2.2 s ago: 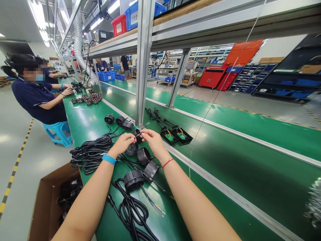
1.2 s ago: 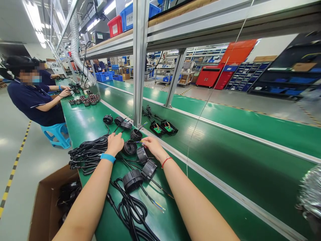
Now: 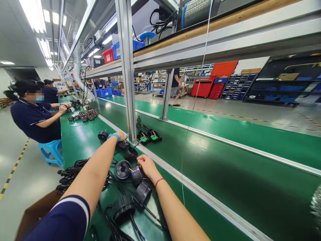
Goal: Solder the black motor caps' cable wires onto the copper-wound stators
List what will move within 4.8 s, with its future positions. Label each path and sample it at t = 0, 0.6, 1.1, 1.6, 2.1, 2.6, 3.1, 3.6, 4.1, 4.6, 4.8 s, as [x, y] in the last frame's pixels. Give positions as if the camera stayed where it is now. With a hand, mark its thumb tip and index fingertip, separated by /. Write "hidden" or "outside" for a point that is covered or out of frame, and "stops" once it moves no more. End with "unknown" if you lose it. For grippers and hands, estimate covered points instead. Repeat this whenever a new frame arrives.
black motor cap with cable: [123, 143] [122, 155] [120, 158] stops
left hand: [131, 130]/[129, 127] [123, 147]/[126, 147] [124, 151]/[126, 152] [124, 152]/[126, 152] [123, 151]/[125, 152] [124, 151]/[125, 153] [119, 148]/[121, 152] [120, 147]/[121, 148] [119, 147]/[120, 147] [120, 148]/[121, 149] [120, 148]/[122, 152]
right hand: [135, 157]/[136, 160] [147, 142]/[150, 142] [130, 145]/[134, 147] [128, 146]/[131, 147] [129, 148]/[131, 149] [127, 149]/[129, 154] [171, 174]/[177, 176] unknown

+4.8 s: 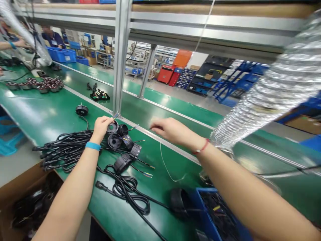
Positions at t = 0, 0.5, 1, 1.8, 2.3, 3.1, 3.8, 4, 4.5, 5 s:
right hand: [153, 129]/[149, 133] [122, 118]/[120, 120] [122, 118]/[120, 120] [123, 119]/[121, 120] [123, 116]/[121, 117] [124, 116]/[123, 118] [124, 116]/[120, 117] [124, 117]/[120, 118] [123, 117]/[119, 118] [120, 117]/[119, 118]

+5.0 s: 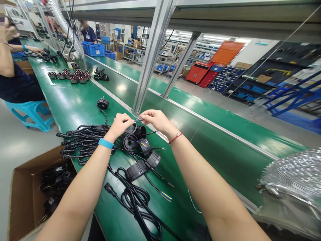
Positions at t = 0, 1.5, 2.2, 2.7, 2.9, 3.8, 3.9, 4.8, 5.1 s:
left hand: [134, 120]/[131, 127] [126, 116]/[126, 113] [125, 116]/[127, 116] [125, 116]/[127, 116] [126, 116]/[128, 117] [126, 116]/[127, 116] stops
right hand: [141, 117]/[139, 118] [137, 116]/[140, 115] [127, 109]/[129, 110] [127, 111]/[129, 112] [129, 112]/[130, 113] [201, 169]/[200, 170] outside outside [244, 184]/[233, 184]

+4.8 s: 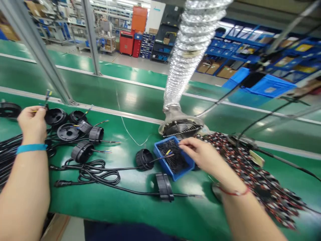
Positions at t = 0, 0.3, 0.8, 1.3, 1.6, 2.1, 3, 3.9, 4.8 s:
left hand: [48, 111]/[47, 109] [48, 110]/[48, 110] [49, 111]/[53, 111] [50, 112]/[54, 112] [50, 111]/[54, 112] [50, 112]/[54, 112] [51, 111]/[53, 110] [48, 111]/[50, 112] [48, 111]/[49, 113]
right hand: [183, 146]/[180, 147] [122, 109]/[122, 113] [46, 101]/[50, 106] [52, 101]/[55, 105] [52, 102]/[55, 106] [52, 101]/[57, 105] [48, 104]/[49, 107] [41, 102]/[39, 102] [40, 103]/[40, 103]

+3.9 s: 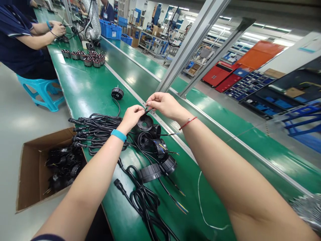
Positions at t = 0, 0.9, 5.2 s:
black motor cap with cable: [145, 123] [145, 123] [160, 135]
left hand: [143, 112]/[144, 113] [143, 112]/[143, 113] [161, 129]/[161, 127]
right hand: [147, 104]/[148, 104] [147, 105]/[148, 106] outside

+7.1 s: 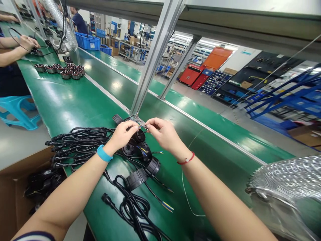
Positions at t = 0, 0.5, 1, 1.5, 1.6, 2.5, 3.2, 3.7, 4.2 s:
left hand: [138, 126]/[139, 130] [138, 126]/[138, 130] [138, 127]/[136, 132] [138, 127]/[136, 133] [138, 128]/[136, 133] [139, 129]/[136, 134] [138, 128]/[136, 133] [138, 128]/[135, 134] [129, 134]/[137, 132]
right hand: [147, 126]/[145, 128] [142, 130]/[139, 131] [146, 126]/[145, 126] [146, 128]/[143, 130] [147, 130]/[143, 132] [143, 131]/[141, 133] [144, 124]/[145, 123] [141, 126]/[140, 128] [141, 131]/[142, 131]

